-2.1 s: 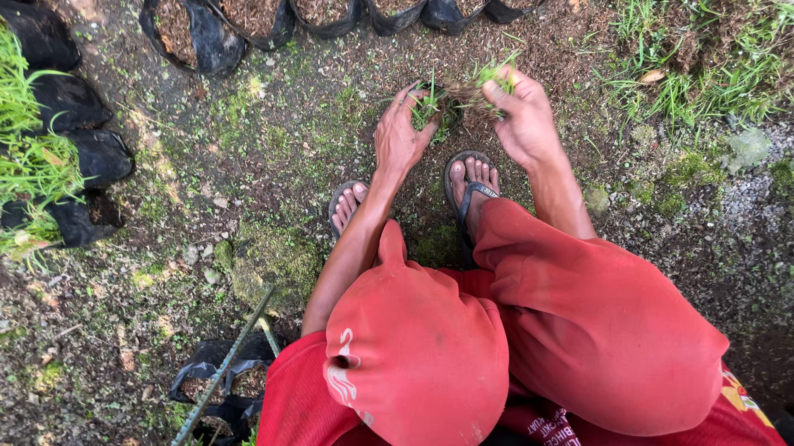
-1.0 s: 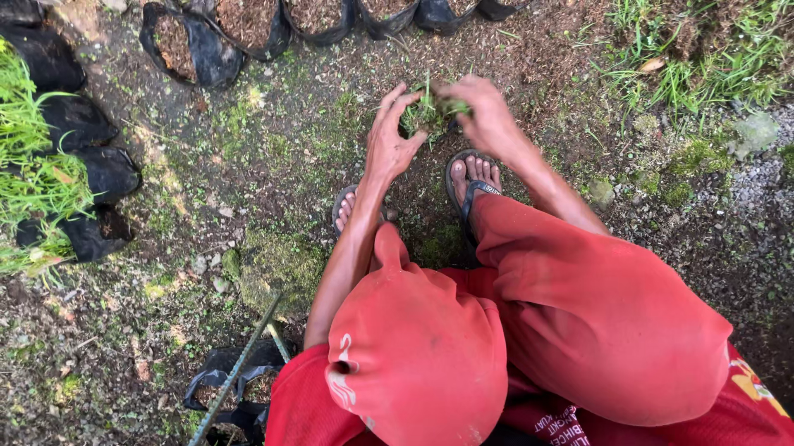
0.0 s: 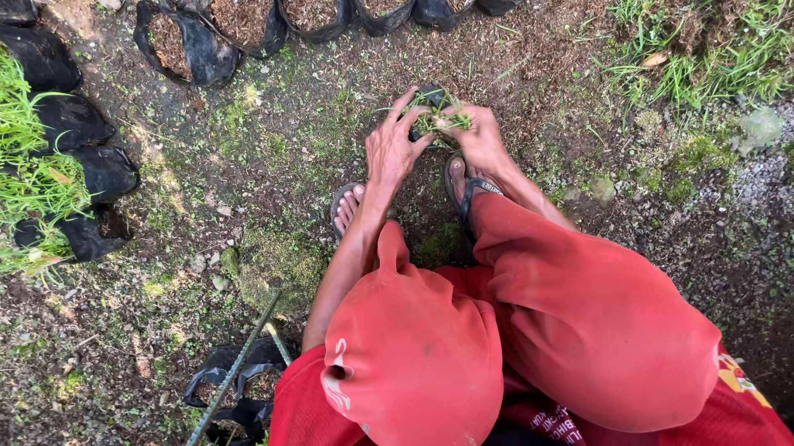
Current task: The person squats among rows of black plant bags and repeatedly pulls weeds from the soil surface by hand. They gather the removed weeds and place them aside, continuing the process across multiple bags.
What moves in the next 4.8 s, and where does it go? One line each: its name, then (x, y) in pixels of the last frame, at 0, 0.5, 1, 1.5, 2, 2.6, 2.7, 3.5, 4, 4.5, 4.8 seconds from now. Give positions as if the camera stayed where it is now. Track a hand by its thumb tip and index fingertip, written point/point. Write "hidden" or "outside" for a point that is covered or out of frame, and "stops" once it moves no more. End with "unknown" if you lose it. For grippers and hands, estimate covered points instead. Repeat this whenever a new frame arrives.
bunch of grassy weeds: (452, 120) (495, 104) (442, 103) (436, 100) (419, 109) (426, 99) (440, 98) (460, 98) (487, 87) (511, 98) (494, 98)
left hand: (432, 135)/(426, 111) (432, 135)/(428, 109) (423, 134)/(420, 115) (427, 134)/(400, 118) (416, 119)/(392, 78) (414, 119)/(398, 79) (422, 116)/(404, 74) (429, 116)/(431, 85) (419, 87)/(411, 91) (423, 89)/(414, 96) (419, 119)/(413, 107)
right hand: (447, 131)/(438, 122) (470, 112)/(472, 108) (448, 115)/(441, 107) (436, 106)/(434, 93) (433, 116)/(419, 110) (418, 110)/(415, 105) (425, 107)/(424, 106) (443, 102)/(440, 102) (465, 91)/(475, 98) (479, 109)/(488, 100) (476, 105)/(472, 95)

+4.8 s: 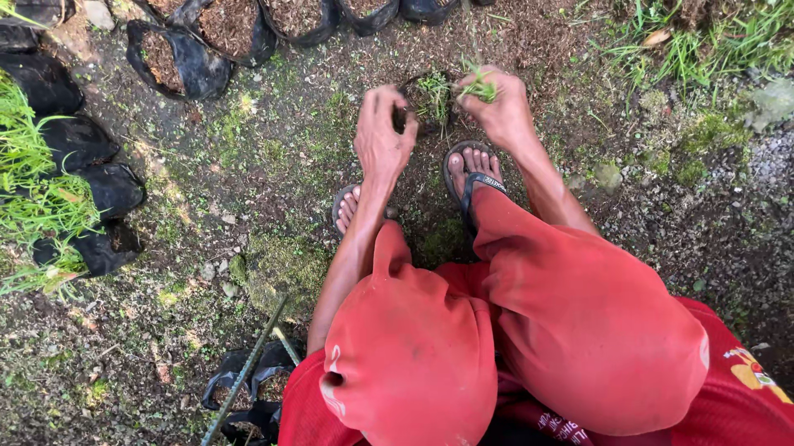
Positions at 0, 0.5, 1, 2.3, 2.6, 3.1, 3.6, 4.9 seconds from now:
bunch of grassy weeds: (479, 89) (459, 91) (438, 88) (436, 79) (425, 95) (437, 93) (443, 104) (469, 100)
left hand: (405, 118)/(398, 106) (425, 119)/(415, 106) (405, 102)/(390, 77) (413, 106)/(411, 79) (418, 102)/(412, 73) (419, 102)/(416, 75) (428, 112)/(425, 95) (435, 123)/(431, 104)
right hand: (461, 98)/(456, 88) (440, 98)/(444, 102) (429, 101)/(434, 90) (427, 79)/(427, 79) (455, 92)/(439, 80) (450, 89)/(443, 90) (454, 111)/(448, 107) (454, 113)/(451, 110)

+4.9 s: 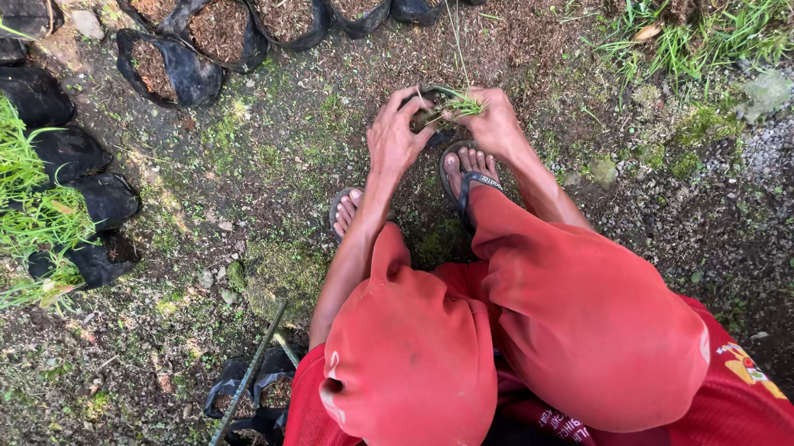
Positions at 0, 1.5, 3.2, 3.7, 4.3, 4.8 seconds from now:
black plant bag with bare stem: (433, 114) (437, 114) (412, 114) (119, 158) (139, 89) (139, 89)
black plant bag with orange-leaved seedling: (97, 203) (97, 203) (97, 203) (97, 203) (132, 177) (395, 100)
bunch of leafy green weeds: hidden hidden hidden hidden (97, 192) (387, 94)
left hand: (431, 129)/(427, 110) (441, 120)/(437, 105) (379, 131)/(386, 136) (149, 174)/(155, 166) (134, 194)/(146, 181) (361, 128)/(364, 131)
right hand: (450, 119)/(447, 116) (458, 133)/(459, 113) unknown

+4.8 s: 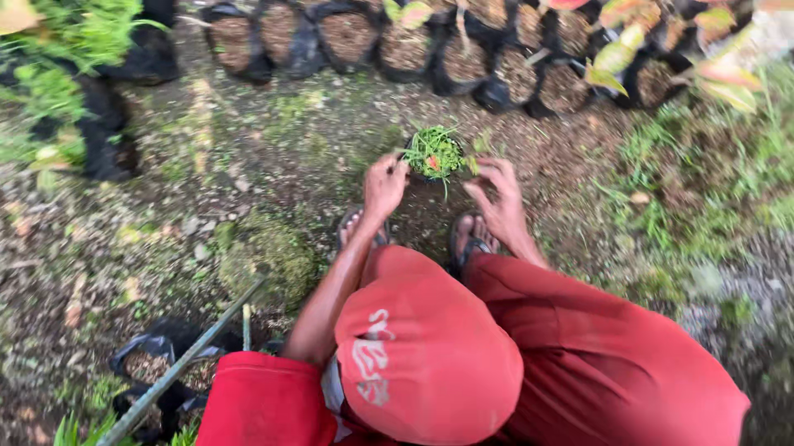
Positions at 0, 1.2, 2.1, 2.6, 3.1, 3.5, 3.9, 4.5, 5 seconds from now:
black plant bag with orange-leaved seedling: (431, 159) (453, 162) (454, 161) (451, 164) (450, 163) (449, 163) (450, 164) (451, 166) (449, 171)
bunch of leafy green weeds: (434, 150) (471, 153) (466, 150) (465, 148) (465, 153) (469, 152) stops
left hand: (401, 166)/(401, 170) (456, 179)/(450, 158) (457, 175)/(452, 155) (453, 171)/(450, 156) (445, 161)/(446, 156) (453, 172)/(448, 161) (456, 171)/(450, 159) (456, 163)/(434, 146) (456, 166)/(452, 146)
right hand: (470, 189)/(476, 175) (484, 167)/(485, 161) (469, 163)/(463, 155) (459, 168)/(461, 158) (457, 170)/(459, 158) (463, 162)/(459, 158) (464, 164)/(460, 161) (466, 159)/(478, 151) (463, 158)/(464, 153)

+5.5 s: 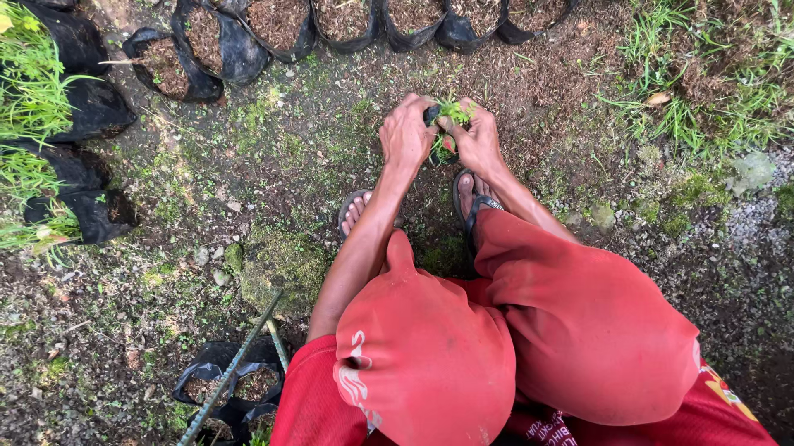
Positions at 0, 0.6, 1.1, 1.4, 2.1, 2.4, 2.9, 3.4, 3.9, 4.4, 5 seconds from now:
bunch of leafy green weeds: (454, 113) (502, 73) (463, 120) (442, 115) (447, 135) (467, 118) (464, 124) (444, 119) (449, 123) (501, 93) (475, 126)
left hand: (431, 122)/(429, 100) (418, 124)/(417, 114) (426, 128)/(417, 123) (411, 130)/(404, 130) (426, 147)/(425, 115) (426, 145)/(424, 120) (427, 142)/(424, 120) (428, 139)/(405, 115) (417, 140)/(422, 116) (418, 127)/(416, 112) (418, 136)/(419, 114)
right hand: (444, 120)/(452, 122) (499, 89)/(492, 75) (448, 134)/(459, 128) (444, 119)/(446, 115) (460, 149)/(460, 126) (454, 133)/(462, 124) (465, 129)/(460, 124) (448, 130)/(448, 112) (460, 132)/(442, 122) (472, 102)/(472, 105) (462, 137)/(456, 130)

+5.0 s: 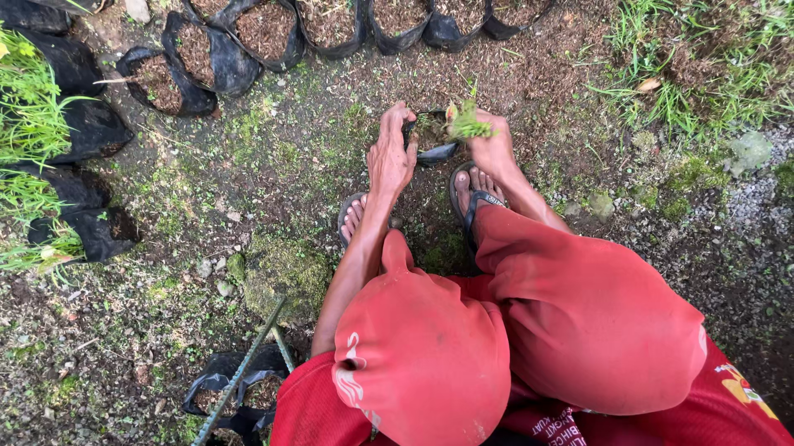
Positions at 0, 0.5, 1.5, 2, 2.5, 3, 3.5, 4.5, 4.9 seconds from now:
black plant bag with orange-leaved seedling: (431, 136) (431, 134) (428, 131) (429, 136) (428, 133) (424, 129) (422, 124) (407, 128) (408, 127)
bunch of leafy green weeds: (468, 123) (496, 117) (473, 133) (442, 153) (440, 155) (464, 129) (428, 150) (432, 120) (438, 114)
left hand: (411, 137)/(410, 115) (426, 141)/(423, 124) (433, 158)/(422, 121) (431, 162)/(422, 122) (419, 148)/(400, 143) (415, 155)/(404, 159) (412, 157)/(405, 158) (415, 134)/(401, 124) (407, 136)/(399, 128)
right hand: (456, 134)/(449, 128) (466, 127)/(465, 120) (463, 143)/(456, 137) (460, 155)/(446, 139) (464, 159)/(455, 140) (444, 138)/(448, 133) (442, 153)/(424, 138) (435, 120)/(432, 117) (437, 113)/(428, 104)

